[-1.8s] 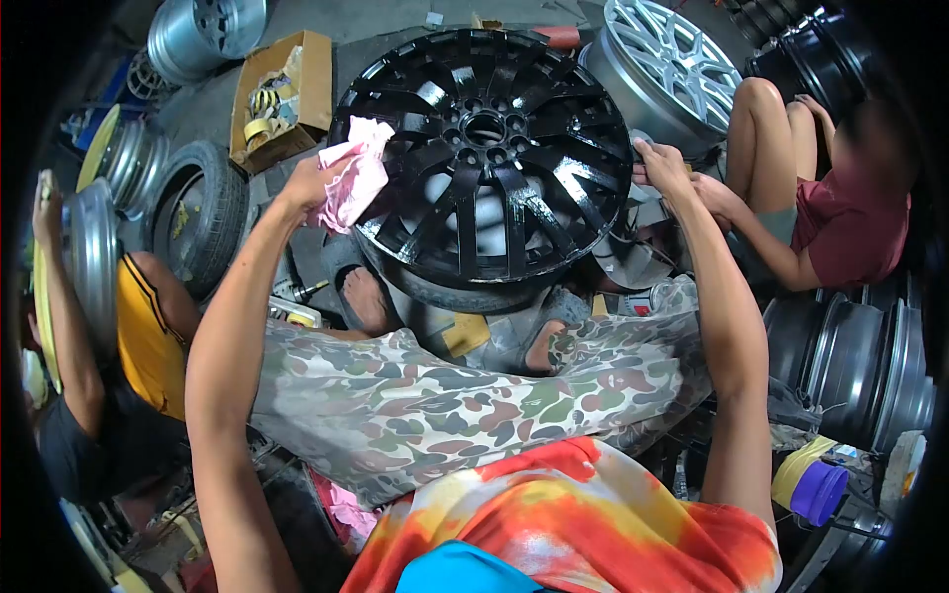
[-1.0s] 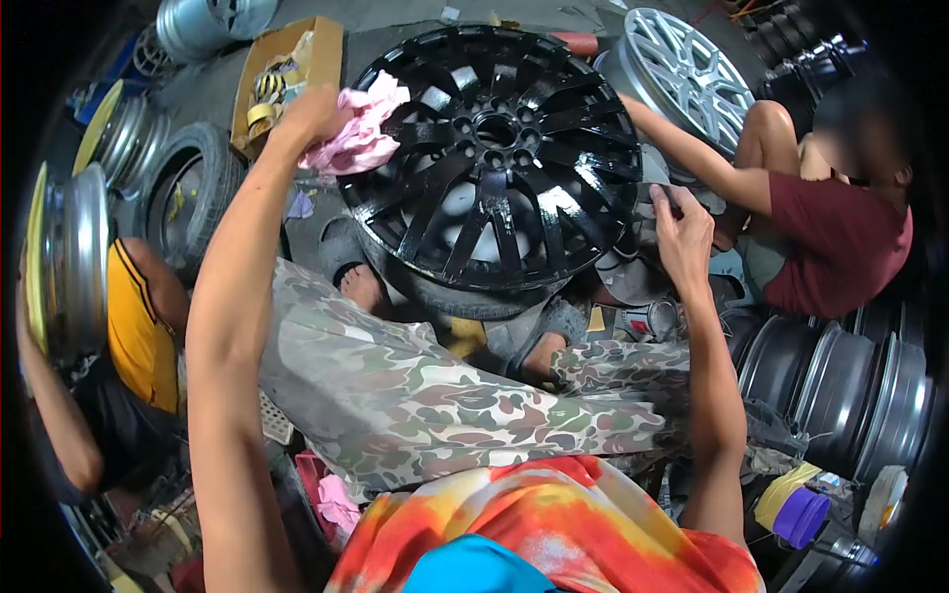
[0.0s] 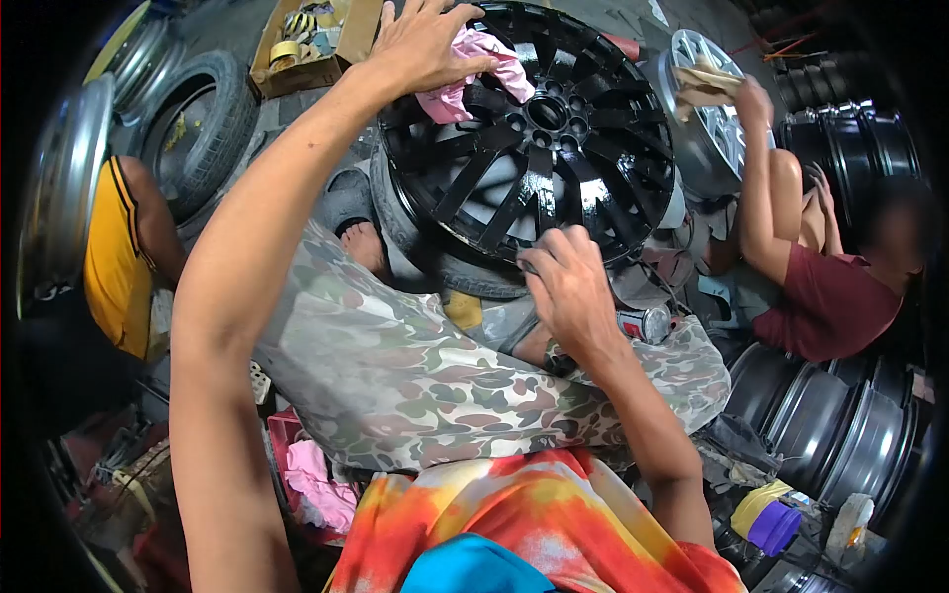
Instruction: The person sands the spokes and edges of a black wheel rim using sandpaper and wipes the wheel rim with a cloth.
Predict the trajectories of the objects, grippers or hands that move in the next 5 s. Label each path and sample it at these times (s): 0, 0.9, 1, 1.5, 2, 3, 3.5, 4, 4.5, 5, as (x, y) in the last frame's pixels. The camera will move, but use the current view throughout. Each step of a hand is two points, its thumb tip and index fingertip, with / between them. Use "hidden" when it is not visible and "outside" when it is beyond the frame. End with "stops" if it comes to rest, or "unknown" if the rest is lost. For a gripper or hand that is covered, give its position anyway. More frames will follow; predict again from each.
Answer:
small dark sandpaper piece: (528, 258) (509, 244) (510, 252) (509, 245) (522, 259) (530, 250) (513, 244) (541, 264) (565, 254) (567, 240)
left hand: (488, 63)/(475, 14) (479, 55)/(472, 25) (481, 56)/(474, 23) (504, 65)/(481, 41) (509, 64)/(483, 43) (485, 279)/(488, 252) (478, 235)/(474, 225) (478, 225)/(462, 222) (476, 291)/(508, 247) (495, 283)/(502, 259)
right hand: (531, 274)/(525, 255) (508, 252)/(513, 244) (509, 276)/(511, 252) (503, 255)/(508, 234) (523, 272)/(524, 255) (537, 273)/(536, 255) (522, 262)/(515, 251) (556, 278)/(552, 266) (574, 274)/(570, 256) (570, 252)/(573, 251)

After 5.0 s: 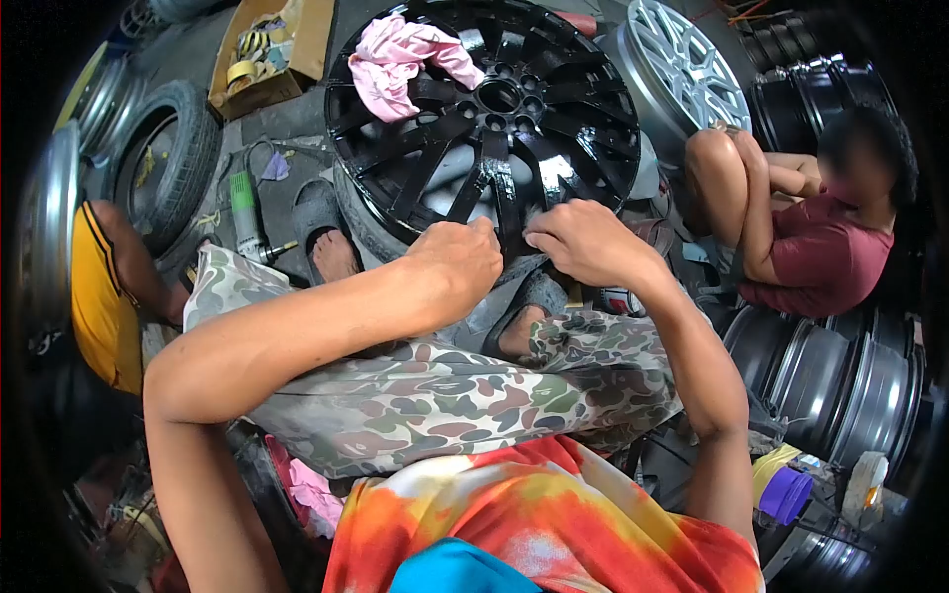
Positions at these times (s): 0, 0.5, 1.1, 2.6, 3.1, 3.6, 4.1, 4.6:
small dark sandpaper piece: (532, 221) (556, 245) (550, 246) (537, 216) (539, 215) (541, 187) (520, 145) (522, 147)
left hand: (463, 274)/(467, 249) (460, 277)/(463, 258) (462, 272)/(466, 253) (463, 273)/(468, 257) (498, 300)/(503, 285) (503, 309)/(487, 301) (468, 312)/(470, 302) (490, 290)/(482, 283)
right hand: (537, 233)/(541, 232) (575, 253)/(560, 240) (560, 253)/(556, 240) (539, 235)/(552, 232) (556, 231)/(546, 212) (553, 196)/(547, 182) (535, 149)/(521, 137) (538, 162)/(529, 147)

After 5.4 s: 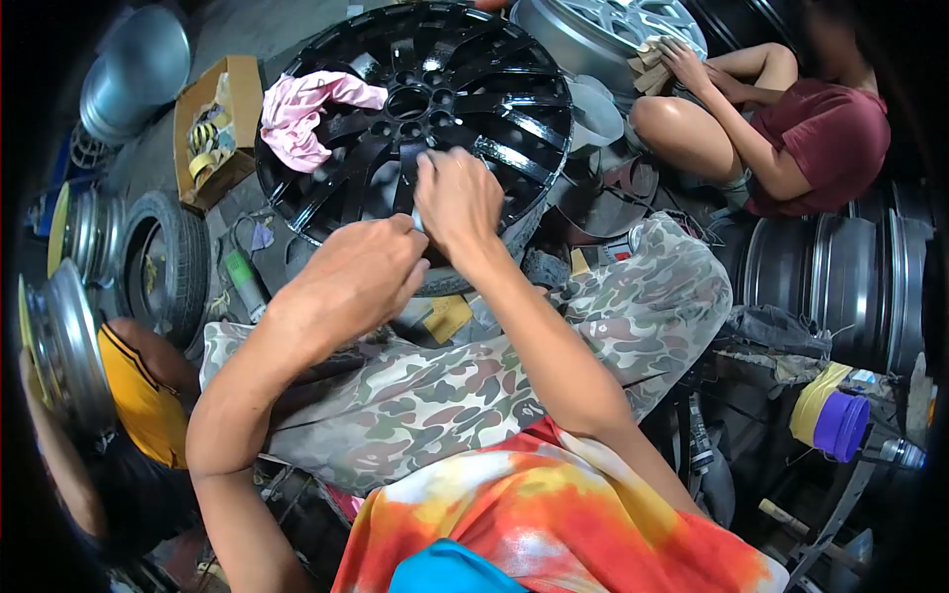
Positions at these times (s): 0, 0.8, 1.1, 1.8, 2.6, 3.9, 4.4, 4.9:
black wheel rim: (412, 127) (412, 127) (416, 128) (414, 128) (408, 136) (387, 140) stops
small dark sandpaper piece: (424, 156) (437, 178) (441, 187) (530, 86) (473, 154) (414, 246) (389, 255) (430, 247)
left hand: (415, 266)/(408, 252) (302, 165)/(296, 161) (275, 165)/(270, 176) (297, 190)/(298, 213) (258, 134)/(247, 141) (331, 272)/(321, 264) (333, 260)/(323, 253) (328, 260)/(321, 253)
right hand: (423, 152)/(432, 158) (438, 179)/(439, 185) (445, 187)/(445, 186) (527, 86)/(536, 85) (483, 166)/(481, 154) (408, 253)/(426, 249) (385, 266)/(387, 246) (431, 254)/(442, 250)

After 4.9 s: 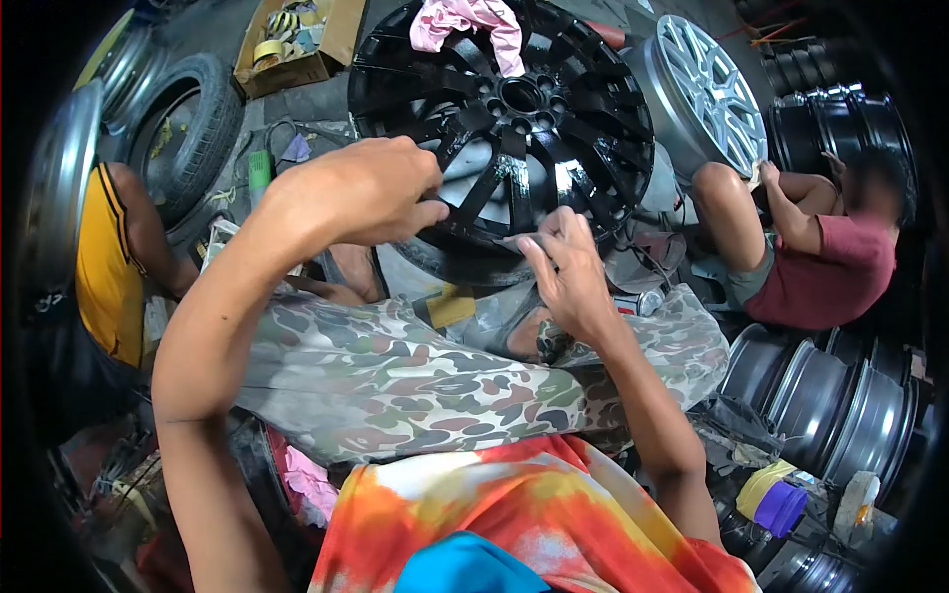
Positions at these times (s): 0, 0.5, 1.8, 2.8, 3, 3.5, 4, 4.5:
small dark sandpaper piece: (517, 240) (546, 229) (556, 244) (543, 230) (537, 234) (541, 242) (537, 232) (592, 204)
left hand: (434, 207)/(418, 195) (425, 215)/(407, 205) (504, 228)/(492, 208) (468, 166)/(456, 153) (469, 166)/(457, 152) (468, 170)/(455, 157) (475, 184)/(459, 170) (497, 211)/(486, 204)
right hand: (519, 247)/(525, 248) (540, 236)/(549, 236) (573, 264)/(565, 244) (545, 234)/(550, 238) (543, 247)/(541, 243) (558, 242)/(548, 239) (538, 247)/(541, 237) (602, 214)/(598, 206)

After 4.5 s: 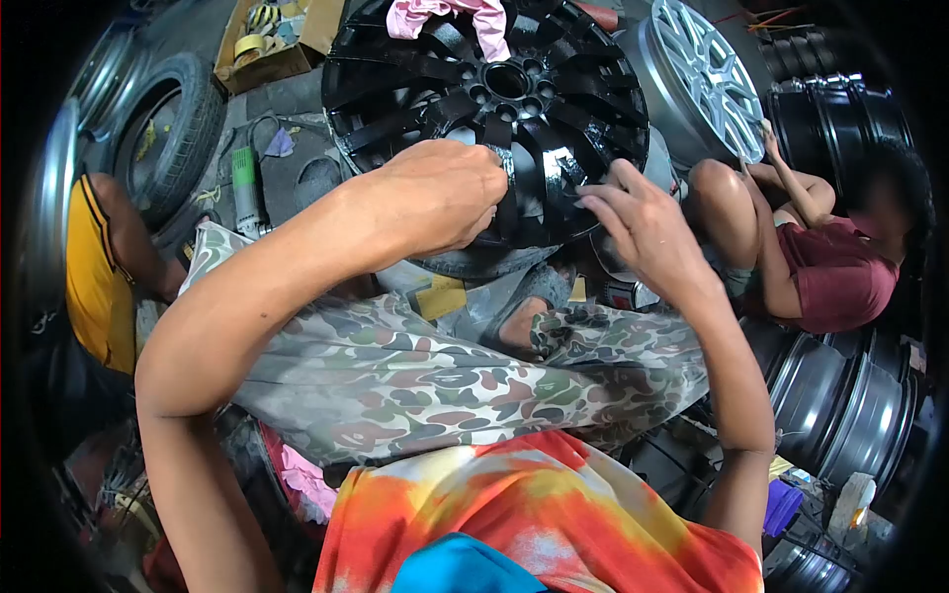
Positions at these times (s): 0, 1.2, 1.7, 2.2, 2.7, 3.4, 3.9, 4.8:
small dark sandpaper piece: (583, 196) (621, 171) hidden hidden hidden (544, 263) (572, 203) (589, 230)
left hand: (480, 206)/(468, 198) (538, 233)/(540, 213) (603, 139)/(619, 123) (525, 218)/(539, 208) (525, 192)/(532, 190) (540, 262)/(535, 250) (556, 212)/(570, 199) (582, 244)/(588, 233)
right hand: (593, 206)/(589, 198) (633, 175)/(629, 166) (735, 162)/(714, 157) (717, 193)/(688, 203) (691, 206)/(674, 221) (685, 209)/(674, 220) (704, 209)/(690, 218) (715, 215)/(701, 225)

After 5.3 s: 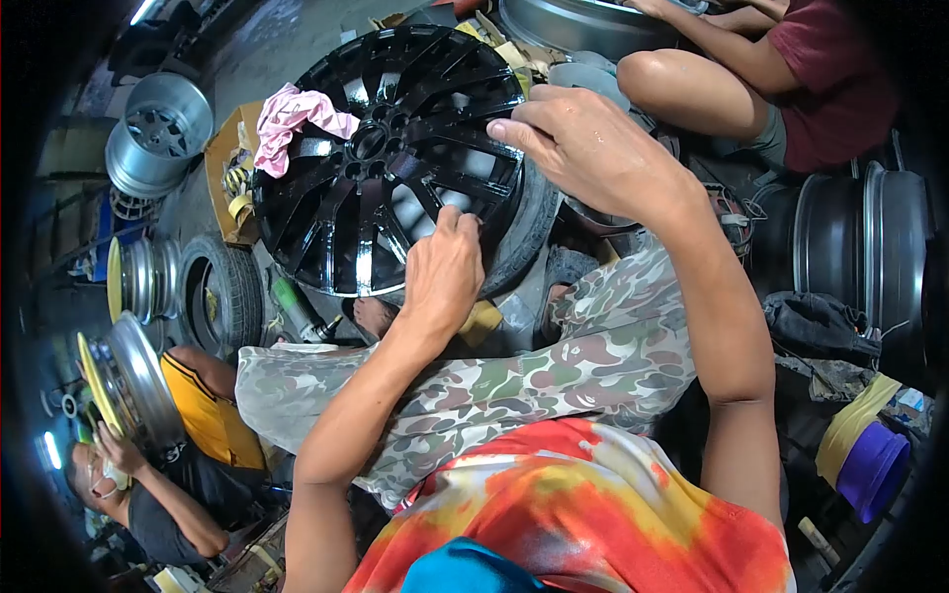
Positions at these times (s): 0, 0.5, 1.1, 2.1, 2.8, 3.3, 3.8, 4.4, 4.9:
black wheel rim: (384, 157) (384, 157) (384, 157) (384, 157) (384, 157) (384, 157) (390, 161) (419, 158) (418, 162)
small dark sandpaper piece: (472, 219) (484, 204) (477, 201) (488, 220) (433, 82) (502, 94) (469, 98) (444, 172) (399, 295)
left hand: (469, 234)/(469, 224) (478, 216)/(485, 205) (472, 223)/(473, 216) (478, 242)/(483, 223) (434, 87)/(434, 78) (276, 154)/(266, 155) (282, 230)/(293, 247) (280, 173)/(276, 163) (280, 174)/(277, 175)
right hand: (498, 128)/(538, 137) (490, 135)/(525, 144) (494, 143)/(531, 147) (528, 93)/(549, 88) (483, 56)/(431, 114) (478, 95)/(493, 86) (457, 105)/(466, 87) (447, 176)/(456, 165) (411, 306)/(395, 287)

